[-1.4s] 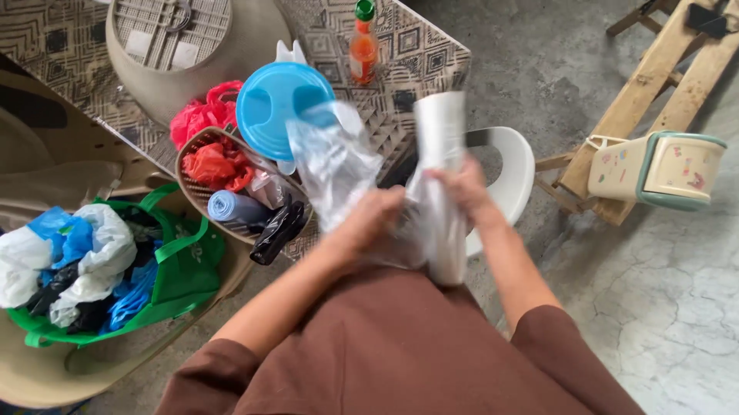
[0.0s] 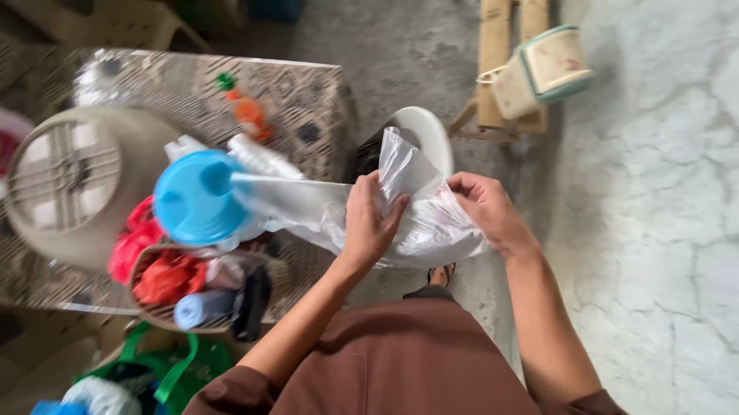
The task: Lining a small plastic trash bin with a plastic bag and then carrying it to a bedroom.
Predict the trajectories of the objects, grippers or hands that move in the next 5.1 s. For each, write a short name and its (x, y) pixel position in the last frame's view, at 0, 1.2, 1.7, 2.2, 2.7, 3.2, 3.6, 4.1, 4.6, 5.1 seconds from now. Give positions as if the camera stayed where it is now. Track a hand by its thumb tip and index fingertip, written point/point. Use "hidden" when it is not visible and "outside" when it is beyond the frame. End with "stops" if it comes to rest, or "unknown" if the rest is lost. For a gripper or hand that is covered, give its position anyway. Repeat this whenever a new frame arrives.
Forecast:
clear plastic bag: (398, 213) (570, 73) (480, 15) (532, 24) (504, 17) (530, 4) outside outside (564, 9) outside
beige and green swing lid: (555, 63) (555, 63) (555, 63) (577, 44) outside outside outside stops
left hand: (405, 199)/(383, 174) (531, 77)/(544, 108) (435, 3)/(435, 12) (534, 47)/(528, 44) (467, 12)/(474, 20) outside outside outside outside outside
right hand: (444, 199)/(436, 194) (614, 24)/(608, 21) (593, 55)/(602, 76) (613, 50)/(603, 59) (567, 8)/(561, 18) outside outside outside (634, 4)/(631, 8) outside

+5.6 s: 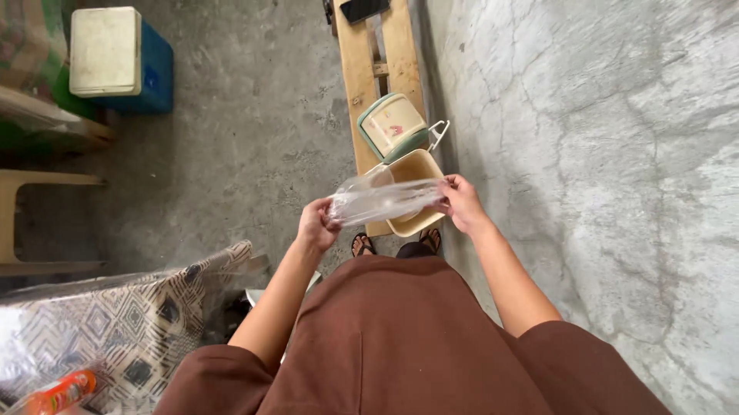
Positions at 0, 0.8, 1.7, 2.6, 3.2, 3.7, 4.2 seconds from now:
clear plastic bag: (387, 201) (411, 189) (406, 206) (418, 198) (406, 191) (417, 197) (413, 191)
left hand: (330, 197)/(337, 197) (359, 169)/(365, 184) (381, 192)/(381, 207) (381, 198)/(382, 212) (395, 185)/(376, 185) (392, 168)/(382, 183) (393, 175)/(381, 191)
right hand: (440, 182)/(438, 184) (458, 178)/(469, 169) (423, 185)/(436, 181) (405, 184)/(410, 185) (399, 180)/(397, 184) (409, 207)/(408, 211) (438, 173)/(441, 169)

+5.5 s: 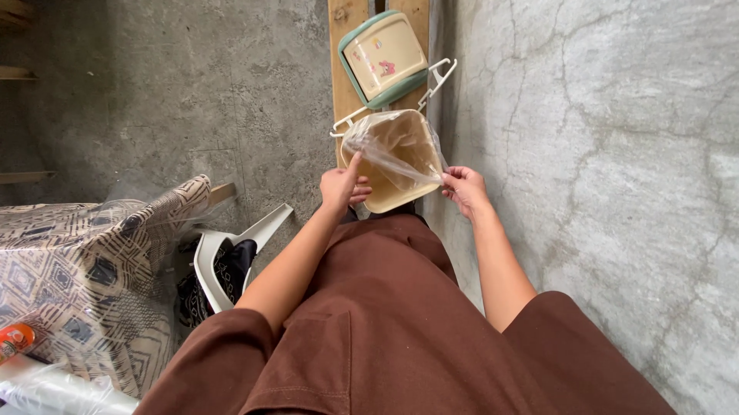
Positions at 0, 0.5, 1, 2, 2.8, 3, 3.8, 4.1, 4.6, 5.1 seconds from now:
clear plastic bag: (398, 150) (402, 151) (387, 156) (400, 159) (403, 147) (404, 150) (394, 139) (398, 146) (329, 179) (295, 314)
small beige trash bin: (393, 159) (393, 159) (386, 165) (403, 170) (405, 156) (406, 158) (370, 144) (373, 169) (354, 160) (354, 160)
left hand: (354, 153)/(357, 173) (367, 156)/(371, 156) (352, 164)/(347, 171) (350, 167)/(344, 169) (351, 167)/(347, 168) (350, 170)/(349, 170) (342, 168)/(326, 142) (347, 169)/(330, 156) (299, 209)/(307, 199) outside
right hand: (443, 175)/(446, 172) (438, 192)/(441, 189) (416, 195)/(413, 191) (405, 201)/(407, 205) (419, 187)/(421, 195) (421, 190)/(425, 194) (414, 188)/(411, 184) (431, 151)/(437, 147) (333, 234)/(315, 186) (293, 378)/(274, 377)

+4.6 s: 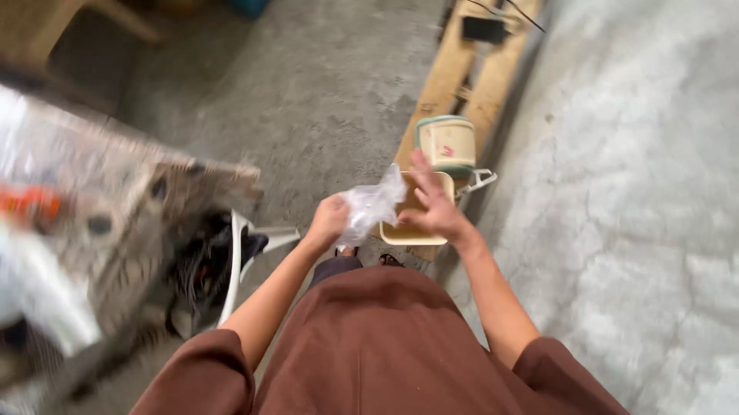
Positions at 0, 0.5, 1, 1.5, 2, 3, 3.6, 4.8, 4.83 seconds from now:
clear plastic bag: (369, 207) (291, 303) (147, 387) outside outside outside outside hidden hidden
red-orange plastic bag: hidden outside outside outside outside outside outside (519, 191) (506, 170)
left hand: (357, 204)/(366, 201) (257, 389)/(232, 362) outside outside outside outside outside (365, 196)/(374, 194) (359, 207)/(367, 203)
right hand: (399, 216)/(399, 179) (279, 346)/(260, 339) outside outside outside outside outside (536, 285)/(562, 300) (499, 280)/(509, 279)

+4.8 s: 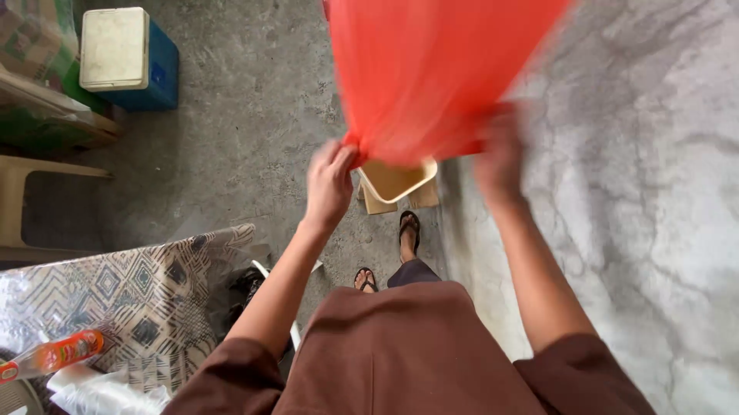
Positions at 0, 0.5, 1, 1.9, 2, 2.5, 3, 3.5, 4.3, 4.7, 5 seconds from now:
red-orange plastic bag: (439, 75) (413, 145) (399, 162) (393, 173) (396, 171) (383, 175) (396, 180) (379, 166) (371, 144) (373, 152) (380, 158)
left hand: (344, 176)/(348, 167) (371, 148)/(377, 163) (337, 135)/(344, 142) (353, 148)/(343, 144) (358, 154)/(343, 151) (370, 194)/(371, 188) (380, 210)/(376, 212) (353, 168)/(342, 160) (346, 134)/(339, 132) (334, 143)/(327, 148) (351, 181)/(354, 196)
right hand: (488, 155)/(494, 146) (459, 124)/(460, 118) (396, 181)/(398, 170) (373, 169)/(370, 171) (373, 179)/(375, 175) (412, 184)/(416, 187) (439, 159)/(433, 162) (416, 138)/(408, 151) (391, 114)/(396, 95) (404, 129)/(402, 129) (420, 146)/(423, 144)

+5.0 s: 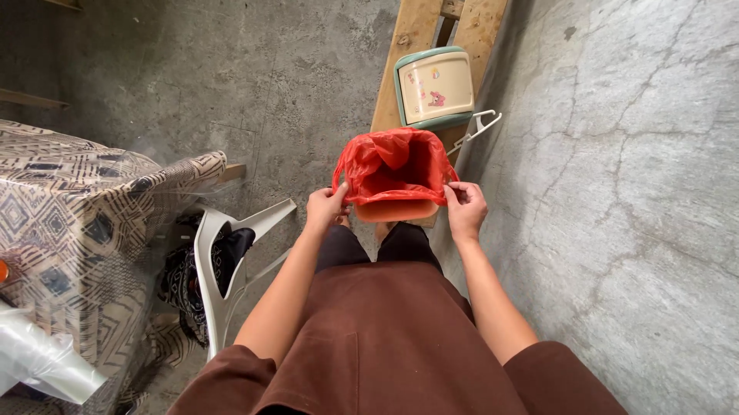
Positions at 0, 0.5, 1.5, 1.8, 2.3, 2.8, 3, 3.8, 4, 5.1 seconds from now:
small beige trash bin: (395, 179) (393, 189) (398, 172) (394, 163) (400, 168) (396, 189) (405, 191) (400, 183) (400, 180) outside
beige and green swing lid: (434, 88) (434, 88) (434, 88) (437, 85) (442, 80) (441, 119) (409, 183) (401, 176) (400, 173) outside
red-orange plastic bag: (395, 168) (395, 182) (399, 169) (393, 168) (399, 172) (392, 194) (361, 166) (351, 163) (350, 159) outside
left hand: (347, 185)/(346, 197) (348, 203)/(359, 209) (348, 172)/(350, 179) (333, 138)/(339, 142) (341, 148)/(341, 141) (347, 144)/(351, 130) (357, 182)/(353, 169) (353, 184)/(351, 178) (354, 182)/(352, 178) outside
right hand: (446, 186)/(451, 185) (428, 228)/(441, 208) (472, 177)/(468, 178) (450, 109)/(449, 116) (454, 94)/(447, 103) (501, 141)/(479, 138) (457, 182)/(450, 185) (444, 167)/(441, 161) (443, 165)/(439, 160) outside

